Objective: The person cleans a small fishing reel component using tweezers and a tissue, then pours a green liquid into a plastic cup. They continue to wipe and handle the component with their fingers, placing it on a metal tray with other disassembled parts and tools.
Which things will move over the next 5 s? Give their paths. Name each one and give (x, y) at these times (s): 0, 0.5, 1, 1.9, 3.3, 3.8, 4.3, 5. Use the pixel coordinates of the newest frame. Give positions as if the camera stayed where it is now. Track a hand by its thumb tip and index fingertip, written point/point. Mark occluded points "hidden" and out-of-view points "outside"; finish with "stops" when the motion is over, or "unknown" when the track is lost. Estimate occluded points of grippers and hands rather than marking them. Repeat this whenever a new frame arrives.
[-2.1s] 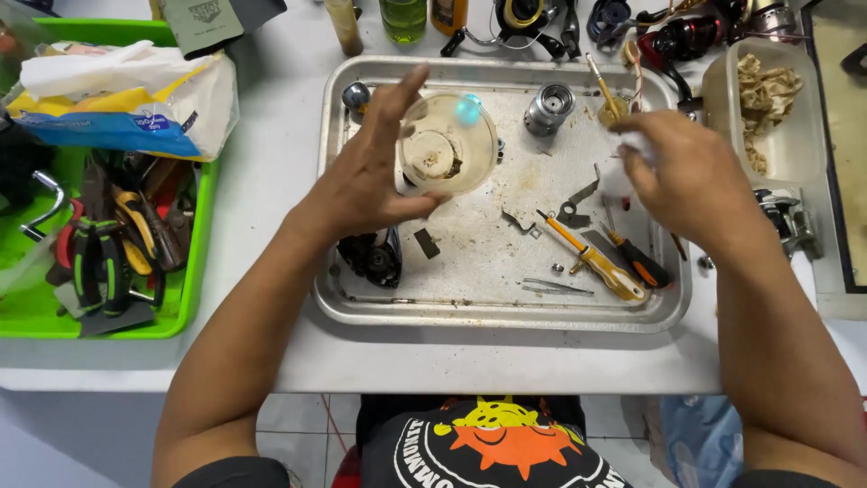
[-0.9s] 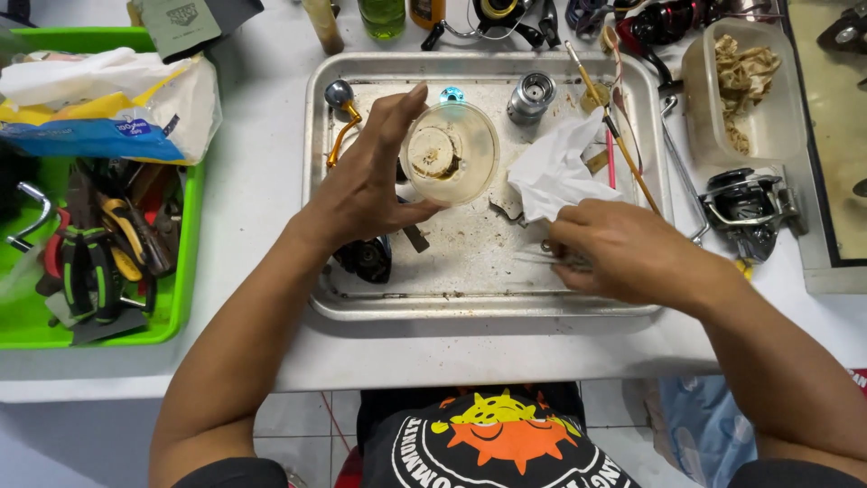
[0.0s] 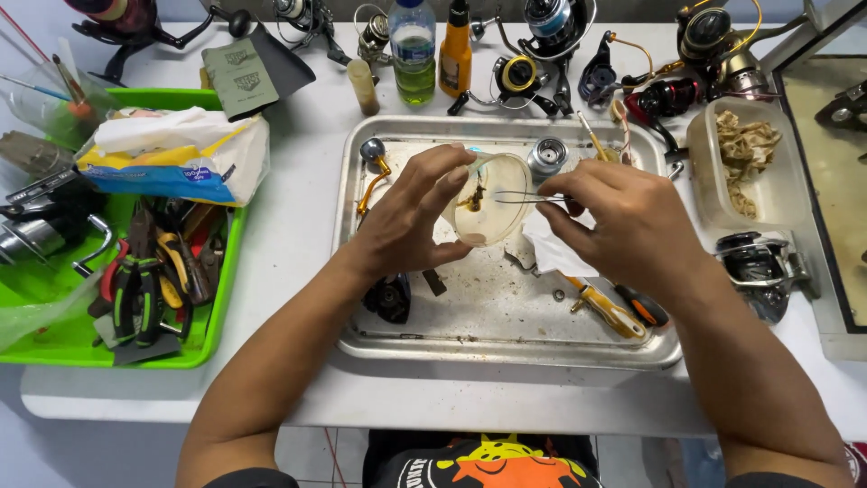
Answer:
clear plastic cup: (488, 198) (485, 209) (488, 206) (477, 190) (492, 209) (492, 215) (483, 198) (470, 174)
metal tweezers: (531, 198) (506, 200) (503, 204) (514, 271) (496, 207) (489, 210) (498, 207) (503, 254)
left hand: (485, 240)/(463, 173) (486, 243)/(481, 196) (486, 243)/(476, 185) (476, 235)/(451, 160) (484, 239)/(483, 197) (486, 245)/(481, 198) (477, 233)/(467, 176) (474, 217)/(434, 144)
right hand: (536, 209)/(545, 191) (517, 203)/(520, 194) (521, 206)/(523, 197) (531, 270)/(532, 270) (518, 206)/(513, 204) (512, 210)/(499, 207) (524, 204)/(515, 201) (520, 257)/(516, 248)

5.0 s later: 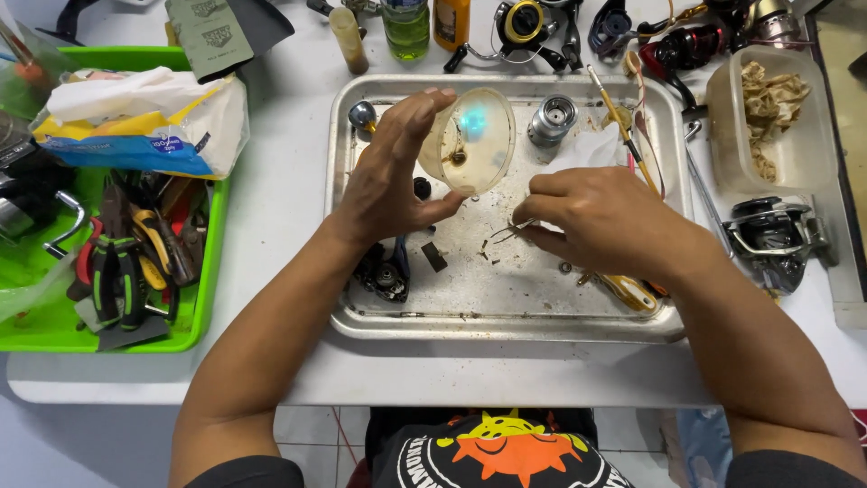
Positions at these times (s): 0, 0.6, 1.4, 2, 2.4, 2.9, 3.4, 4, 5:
clear plastic cup: (470, 141) (492, 175) (466, 137) (465, 136) (474, 147) (484, 170) (473, 177) (488, 172) (488, 180)
metal tweezers: (508, 232) (505, 175) (529, 190) (503, 246) (500, 306) stops
white tissue: (596, 152) (596, 152) (596, 152) (596, 152) (596, 152) (565, 197) (474, 218) (467, 188) (488, 199)
left hand: (474, 189)/(429, 107) (488, 214)/(466, 164) (470, 184)/(431, 102) (472, 185)/(422, 100) (476, 193)/(429, 111) (484, 208)/(451, 146) (480, 227)/(475, 131) (480, 228)/(448, 125) (490, 228)/(463, 140)
right hand: (525, 232)/(520, 222) (509, 179)/(519, 166) (535, 194)/(542, 182) (521, 243)/(523, 232) (512, 315)/(520, 292) (580, 194)/(586, 184) (474, 177)/(469, 179) (527, 251)/(484, 217) (496, 240)/(448, 167)

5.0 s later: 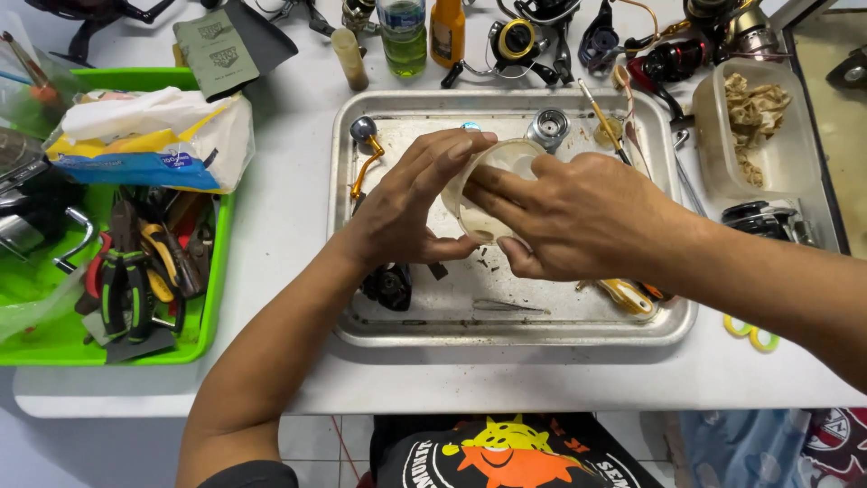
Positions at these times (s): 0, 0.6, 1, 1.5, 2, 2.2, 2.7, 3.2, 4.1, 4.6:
clear plastic cup: (490, 187) (478, 162) (468, 170) (461, 197) (473, 177) (473, 187) (463, 182) (470, 168) (462, 174) (462, 171)
white tissue: (493, 203) (482, 165) (478, 162) (463, 196) (458, 209) (461, 184) (484, 152) (470, 173) (500, 149) (510, 176)
left hand: (492, 234)/(467, 149) (477, 199)/(441, 143) (477, 224)/(445, 123) (452, 248)/(454, 141) (482, 231)/(468, 143) (475, 249)/(474, 146) (472, 247)/(464, 128) (482, 229)/(464, 133) (474, 237)/(451, 118) (476, 234)/(457, 128)
right hand: (499, 245)/(452, 175) (497, 224)/(477, 150) (495, 253)/(483, 167) (512, 293)/(491, 160) (517, 251)/(442, 157) (516, 307)/(457, 230) (501, 240)/(463, 159) (510, 242)/(462, 178) (524, 158)/(507, 137) (512, 206)/(488, 186)

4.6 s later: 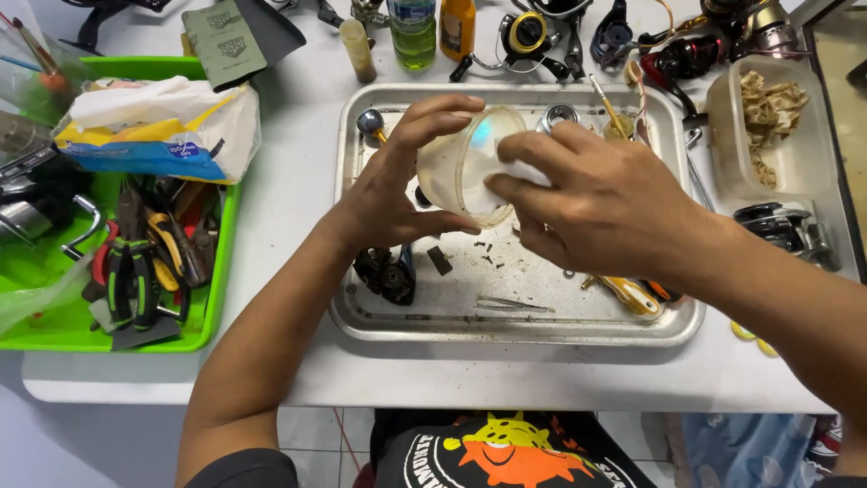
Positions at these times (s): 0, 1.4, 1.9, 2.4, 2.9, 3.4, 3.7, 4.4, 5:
clear plastic cup: (469, 165) (476, 172) (474, 171) (470, 177) (466, 160) (473, 212) (457, 182) (466, 176) (441, 119)
white tissue: (519, 169) (482, 182) (468, 186) (511, 148) (472, 186) (498, 177) (485, 158) (497, 144) (691, 125)
left hand: (481, 229)/(464, 121) (490, 225)/(469, 137) (487, 224)/(470, 146) (481, 231)/(468, 144) (473, 207)/(463, 144) (462, 244)/(491, 163) (453, 237)/(470, 118) (465, 232)/(466, 112) (438, 183)/(416, 66)
right hand: (518, 201)/(495, 180) (525, 256)/(461, 212) (528, 239)/(468, 190) (521, 204)/(474, 171) (544, 254)/(464, 195) (526, 170)/(485, 177) (525, 206)/(480, 198) (539, 166)/(506, 169) (697, 168)/(680, 138)

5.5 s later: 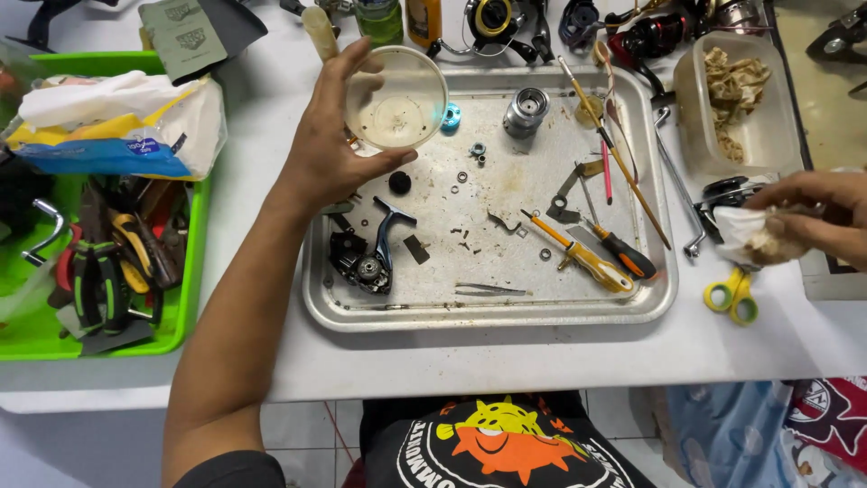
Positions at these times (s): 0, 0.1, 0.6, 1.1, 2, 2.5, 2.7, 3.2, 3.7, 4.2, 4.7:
clear plastic cup: (396, 100) (396, 102) (410, 121) stops
white tissue: (756, 235) (761, 256) (739, 274) (735, 234) stops
plastic bottle of green liquid: (379, 20) (379, 20) (379, 20) (379, 20) (379, 20) (394, 45) (401, 57) (425, 97) (468, 110) (477, 82) (463, 80)
blue bottle cap: hidden hidden hidden hidden outside outside outside (402, 0) (436, 27) (436, 18) (397, 57)
left hand: (416, 153)/(367, 42) (417, 154)/(371, 51) (415, 163)/(391, 68) (414, 161)/(373, 63) (418, 161)/(368, 56) (384, 117)/(329, 40) (364, 105)/(311, 36) (446, 133)/(375, 41) (425, 33)/(452, 32) (445, 31)/(439, 34) unknown
right hand: (772, 221)/(750, 210) (773, 239)/(751, 232) (744, 239)/(731, 222) (609, 115)/(607, 88) unknown

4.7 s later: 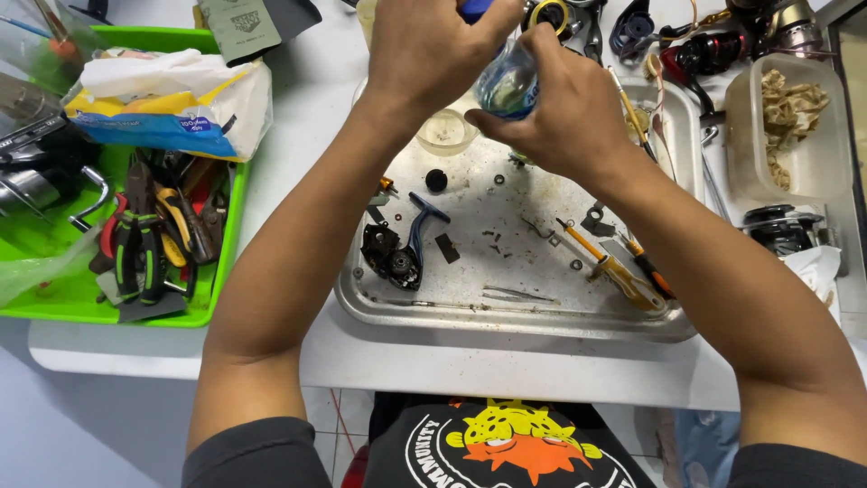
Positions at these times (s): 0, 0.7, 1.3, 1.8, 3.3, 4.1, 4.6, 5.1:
plastic bottle of green liquid: (511, 81) (525, 124) (523, 128) (522, 124) (507, 88) (518, 69) (582, 163) (555, 59)
blue bottle cap: (460, 54) (412, 90) (410, 91) (411, 91) (393, 55) (487, 14) (542, 80) outside
right hand: (468, 120)/(521, 60) (496, 159)/(542, 108) (498, 164)/(538, 103) (500, 162)/(540, 95) (475, 126)/(530, 62) (473, 101)/(526, 29) (605, 176)/(526, 158) (502, 63)/(575, 16)

